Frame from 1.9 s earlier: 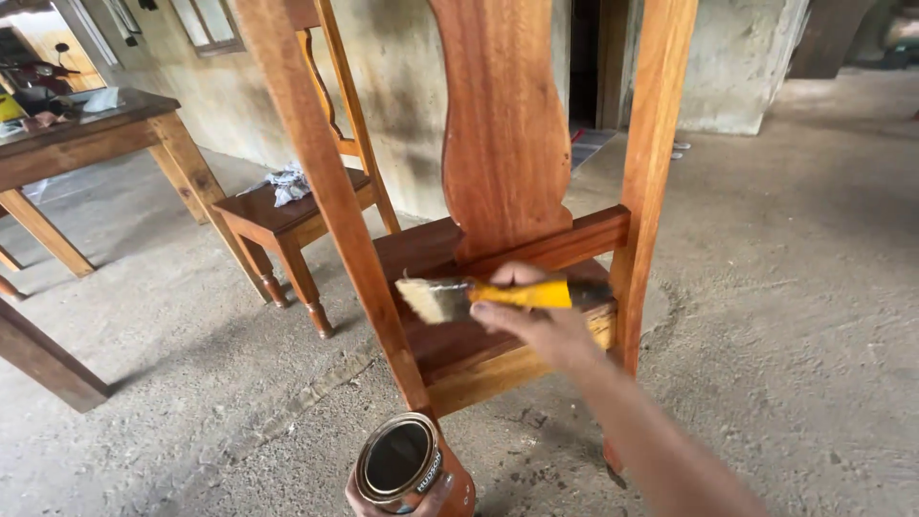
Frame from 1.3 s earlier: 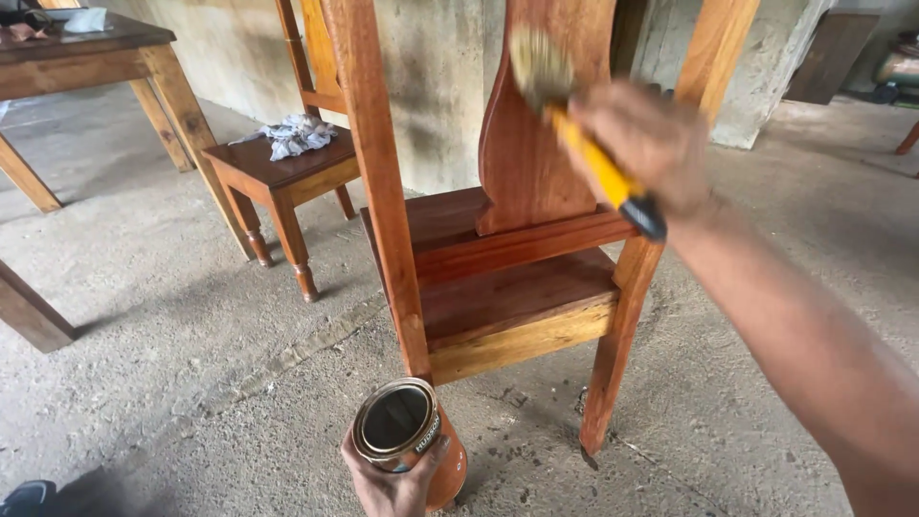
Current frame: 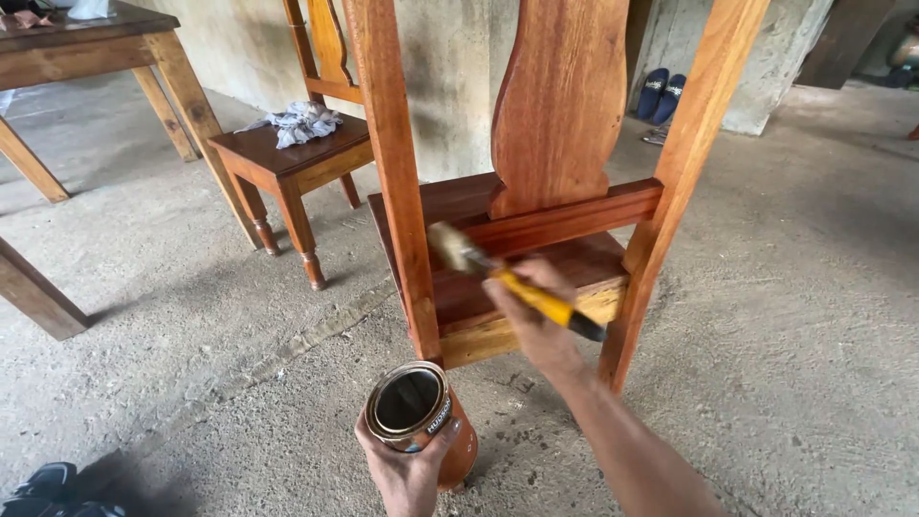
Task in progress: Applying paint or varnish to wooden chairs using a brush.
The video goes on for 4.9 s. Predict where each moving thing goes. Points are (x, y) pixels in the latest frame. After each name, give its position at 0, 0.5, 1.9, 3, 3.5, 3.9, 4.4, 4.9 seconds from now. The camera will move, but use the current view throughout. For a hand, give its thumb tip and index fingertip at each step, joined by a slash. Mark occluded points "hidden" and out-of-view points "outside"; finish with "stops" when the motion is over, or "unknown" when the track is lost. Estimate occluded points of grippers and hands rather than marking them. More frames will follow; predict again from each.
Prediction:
paintbrush with yellow and black handle: (514, 283) (626, 256) (791, 242) outside hidden hidden hidden hidden
right hand: (484, 292)/(496, 293) (602, 258)/(616, 257) (767, 228)/(770, 234) outside unknown

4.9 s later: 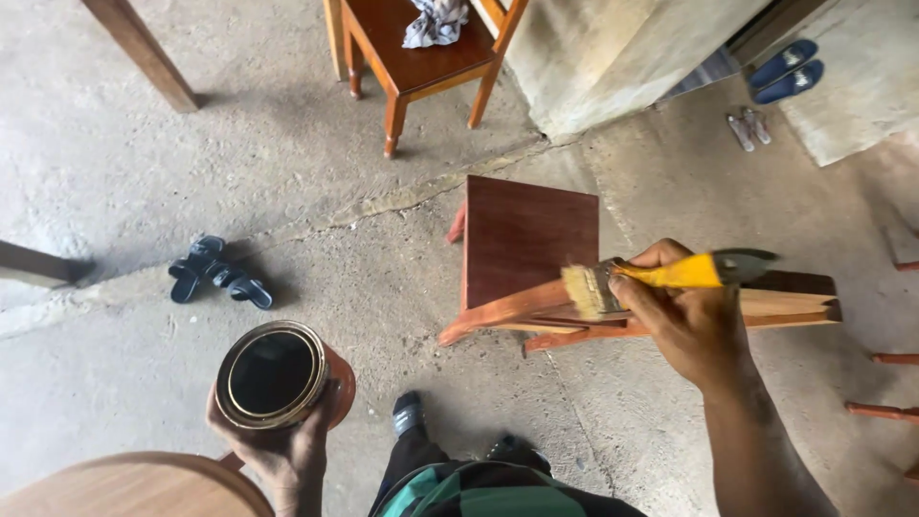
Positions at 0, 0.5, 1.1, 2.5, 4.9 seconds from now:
paintbrush with yellow and black handle: (665, 276) (737, 275) (867, 308) (793, 248) (634, 366)
open orange varnish can: (283, 379) (275, 371) (288, 381) (287, 418) (354, 268)
left hand: (330, 393)/(229, 379) (322, 384)/(220, 371) (334, 389)/(225, 373) (339, 414)/(204, 421) (392, 295)/(296, 238)
right hand: (625, 278)/(634, 280) (701, 274)/(717, 271) (875, 346)/(863, 340) (824, 308)/(804, 302) (699, 362)/(698, 353)

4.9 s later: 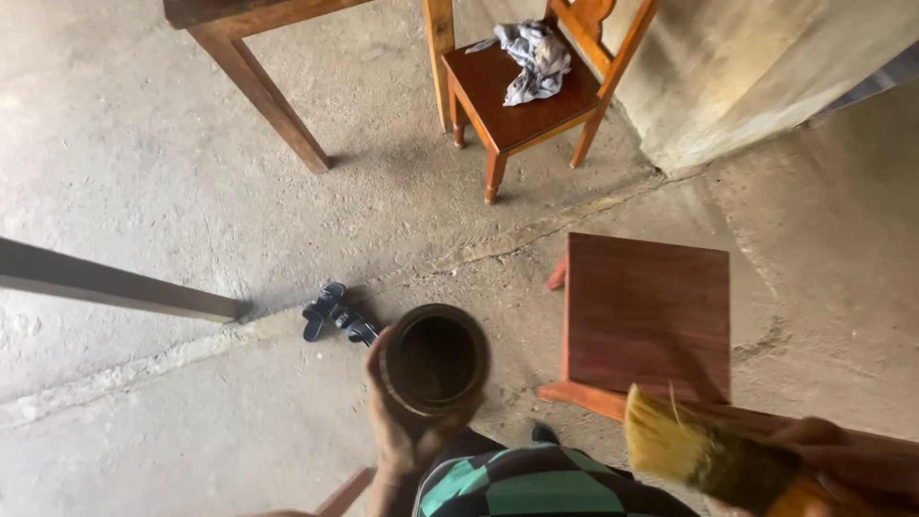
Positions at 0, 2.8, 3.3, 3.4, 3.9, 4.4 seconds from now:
paintbrush with yellow and black handle: (761, 477) (515, 283) (530, 277) (531, 269) (532, 277) (528, 301)
open orange varnish can: (434, 365) hidden hidden hidden (522, 267) (524, 257)
right hand: (859, 490)/(858, 477) (515, 277)/(512, 290) (528, 278)/(529, 277) (529, 273)/(531, 277) (529, 274)/(526, 279) (527, 293)/(531, 298)

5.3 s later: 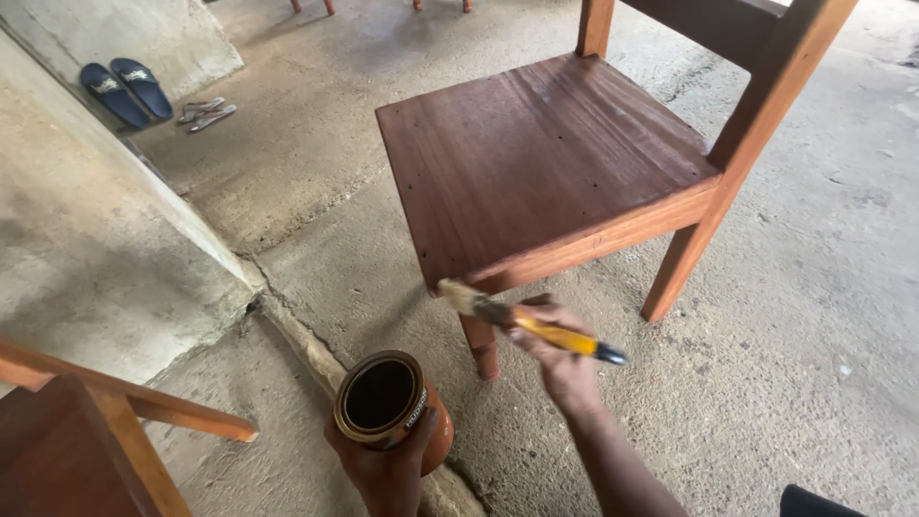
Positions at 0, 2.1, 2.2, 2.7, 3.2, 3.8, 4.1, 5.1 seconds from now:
paintbrush with yellow and black handle: (528, 323) (543, 330) (483, 363) (627, 291) (601, 287) (523, 348) (528, 382) (560, 359)
open orange varnish can: (392, 411) hidden (405, 408) (403, 404) (401, 417) (404, 397) (383, 403) (394, 386)
right hand: (515, 333)/(518, 324) (532, 304)/(545, 311) (475, 341)/(486, 344) (609, 276)/(626, 282) (590, 292)/(593, 285) (517, 323)/(528, 330) (506, 365)/(516, 367) (549, 341)/(553, 344)

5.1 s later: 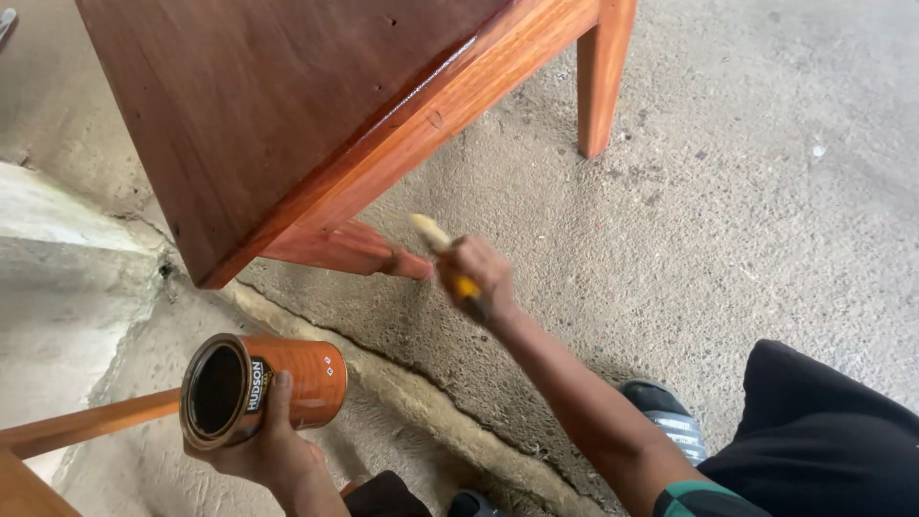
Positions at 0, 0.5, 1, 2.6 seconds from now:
paintbrush with yellow and black handle: (457, 270) (464, 239) (409, 209) (475, 241)
open orange varnish can: (261, 388) (252, 405) (260, 395) (235, 456)
left hand: (279, 375)/(201, 401) (278, 379)/(196, 398) (281, 386)/(195, 393) (250, 450)/(177, 450)
right hand: (439, 254)/(444, 256) (453, 240)/(460, 235) (406, 200)/(397, 203) (456, 243)/(462, 238)

